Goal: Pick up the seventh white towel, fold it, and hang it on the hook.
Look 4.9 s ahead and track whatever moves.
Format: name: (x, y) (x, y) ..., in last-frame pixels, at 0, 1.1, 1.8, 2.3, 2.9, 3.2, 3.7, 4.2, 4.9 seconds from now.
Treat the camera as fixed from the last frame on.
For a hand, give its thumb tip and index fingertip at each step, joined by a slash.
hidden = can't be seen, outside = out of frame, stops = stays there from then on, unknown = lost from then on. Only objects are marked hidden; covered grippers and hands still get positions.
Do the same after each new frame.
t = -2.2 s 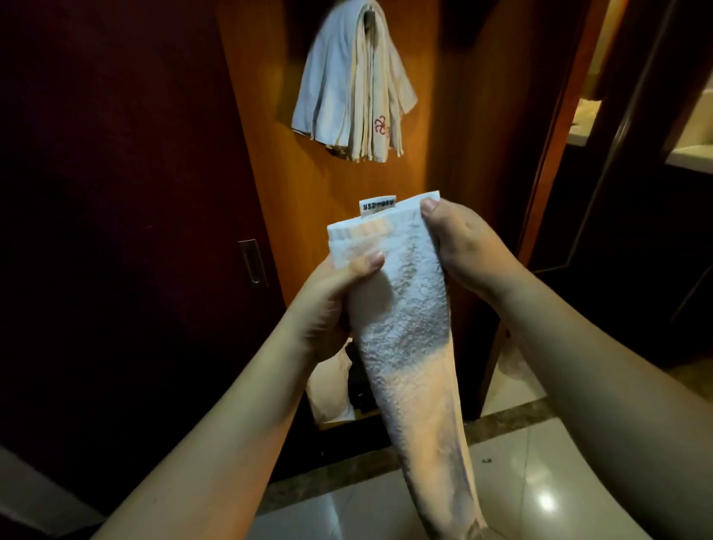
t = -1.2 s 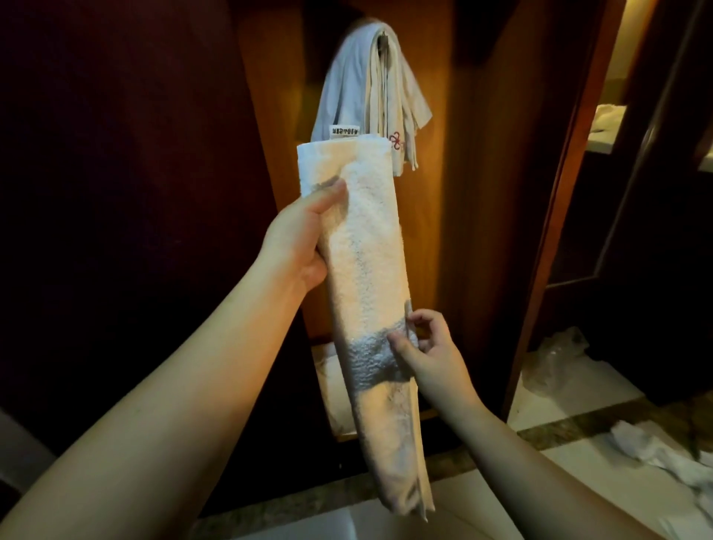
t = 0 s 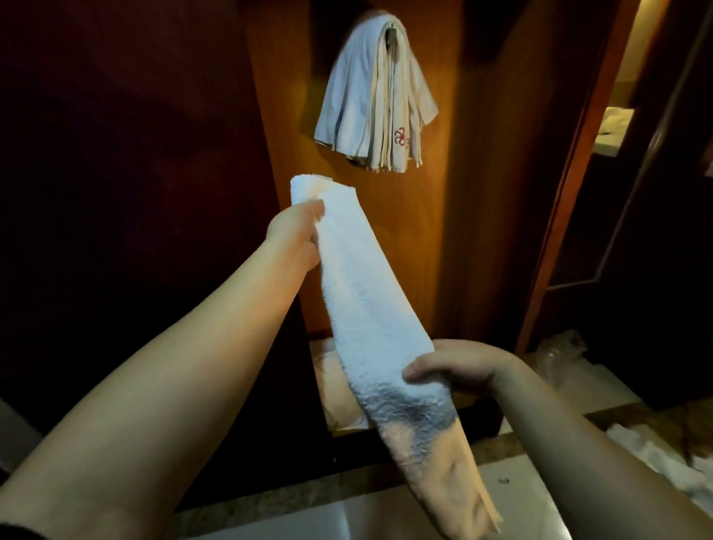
white towel with red flower emblem: (384, 351) (399, 256) (370, 107) (433, 87) (525, 92) (490, 45) (392, 15) outside (385, 8)
left hand: (332, 209)/(324, 217) (390, 334)/(394, 312) (402, 222)/(430, 221) (392, 182)/(412, 193) (400, 133)/(407, 135) (381, 85)/(388, 99) (341, 19)/(353, 41) outside/(350, 3) (353, 20)/(353, 43)
right hand: (408, 379)/(386, 373) (425, 219)/(413, 213) (392, 96)/(388, 119) (460, 60)/(450, 82) (546, 121)/(543, 130) (537, 75)/(521, 105) (464, 21)/(467, 41) outside (429, 36)/(420, 52)

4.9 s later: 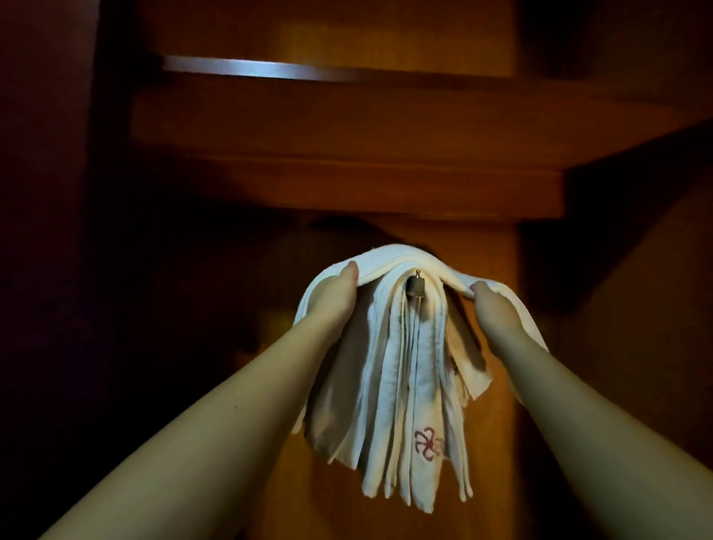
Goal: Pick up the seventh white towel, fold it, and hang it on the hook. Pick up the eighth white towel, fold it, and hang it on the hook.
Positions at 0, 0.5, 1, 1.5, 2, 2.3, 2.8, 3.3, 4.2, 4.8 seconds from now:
white towel with red flower emblem: (403, 258) (405, 264) (257, 478) stops
left hand: (358, 260)/(360, 284) (365, 308)/(382, 320) (318, 443)/(320, 470) outside unknown
right hand: (478, 286)/(465, 304) (454, 313)/(436, 323) (487, 427)/(485, 458) outside unknown

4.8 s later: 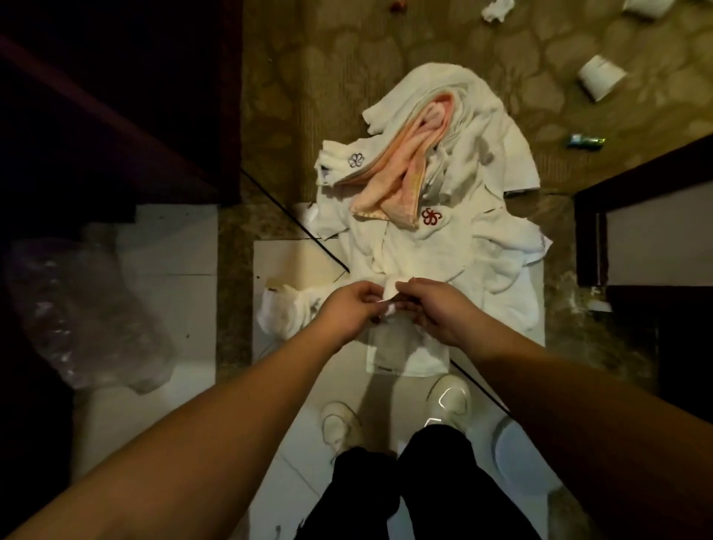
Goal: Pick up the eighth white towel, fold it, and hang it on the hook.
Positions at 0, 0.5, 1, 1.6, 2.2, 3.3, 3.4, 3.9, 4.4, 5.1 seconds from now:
white towel with red flower emblem: (373, 292) (338, 351) hidden hidden hidden hidden hidden hidden hidden hidden
left hand: (383, 309)/(383, 297) (305, 315)/(301, 311) unknown
right hand: (397, 286)/(397, 291) (358, 292)/(368, 244) unknown

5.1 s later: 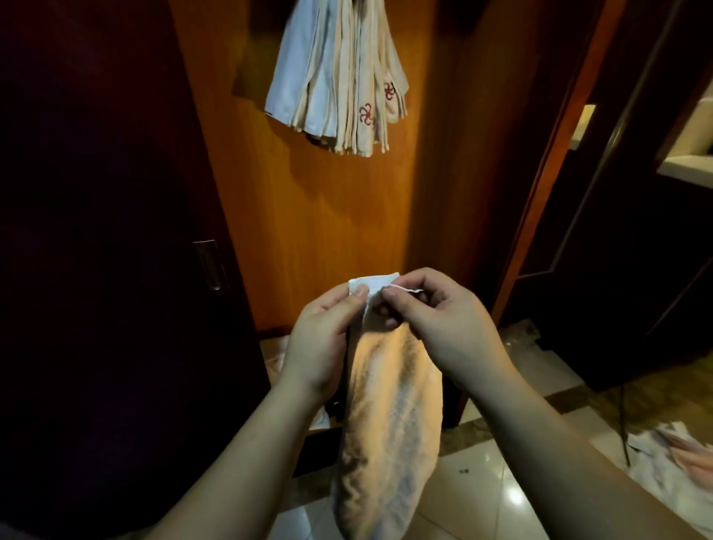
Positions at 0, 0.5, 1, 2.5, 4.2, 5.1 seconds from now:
white towel with red flower emblem: (390, 406) (384, 402) (361, 410) (393, 408) (414, 394) (440, 386)
left hand: (360, 290)/(385, 288) (385, 295)/(396, 280) (342, 298)/(361, 304) (326, 295)/(345, 300) (372, 326)/(409, 333) (441, 272)/(452, 271)
right hand: (386, 289)/(382, 291) (383, 283)/(383, 286) (421, 368)/(422, 359) (465, 329)/(432, 325) (448, 313)/(419, 321) (502, 272)/(459, 276)

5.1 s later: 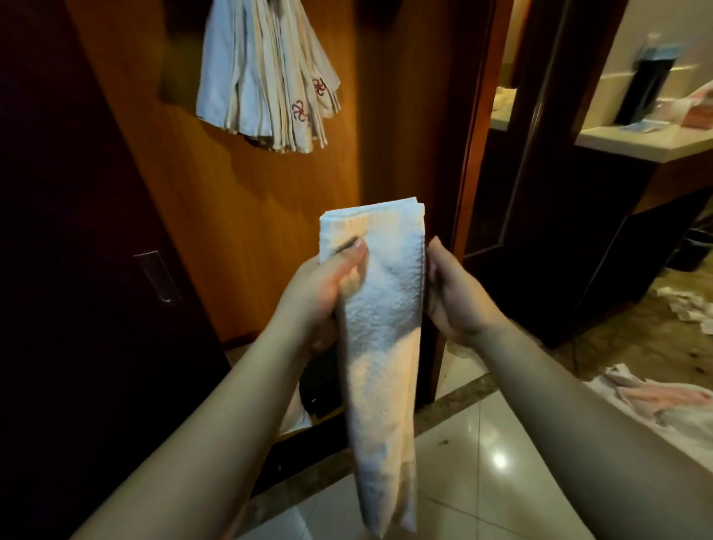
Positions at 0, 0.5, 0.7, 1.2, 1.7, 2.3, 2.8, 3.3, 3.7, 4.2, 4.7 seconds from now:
white towel with red flower emblem: (379, 351) (334, 316) (328, 318) (324, 315) (341, 310) (348, 326) (358, 316) (340, 203) (348, 177) (368, 228) (355, 237)
left hand: (366, 248)/(377, 246) (323, 191)/(331, 192) (302, 183)/(313, 183) (294, 171)/(300, 169) (286, 157)/(297, 170) (296, 164)/(289, 180) (288, 223)/(303, 247) (325, 263)/(311, 256) (323, 263)/(319, 250) (249, 316)/(250, 307) (212, 290)/(220, 278)
right hand: (421, 241)/(385, 250) (356, 322)/(368, 304) (351, 309)/(356, 306) (361, 294)/(358, 297) (350, 299)/(336, 303) (375, 360)/(343, 355) (362, 277)/(333, 282) (337, 182)/(333, 194) (340, 135)/(344, 163) (424, 164)/(422, 170) (439, 191)/(449, 195)

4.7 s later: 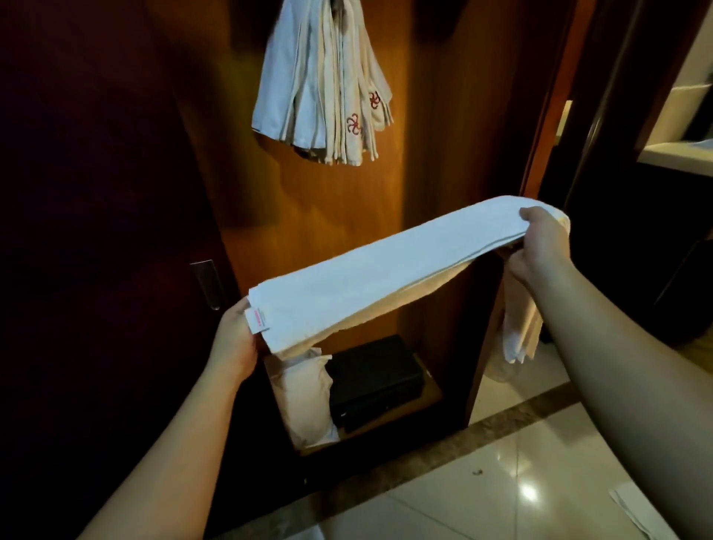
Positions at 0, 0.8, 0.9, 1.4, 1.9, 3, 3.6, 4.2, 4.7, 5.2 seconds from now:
white towel with red flower emblem: (418, 258) (416, 277) (420, 269) (433, 226) (400, 192) (388, 150) (370, 94) outside outside outside
left hand: (268, 306)/(277, 294) (262, 323)/(270, 331) (284, 338)/(281, 335) (338, 352)/(339, 352) (407, 259)/(432, 263) (334, 123)/(343, 148) (276, 88)/(282, 91) outside outside outside
right hand: (512, 213)/(520, 216) (521, 219)/(498, 223) (524, 213)/(496, 217) (473, 169)/(460, 187) (415, 119)/(401, 159) (491, 128)/(485, 142) (467, 78)/(472, 86) outside outside outside

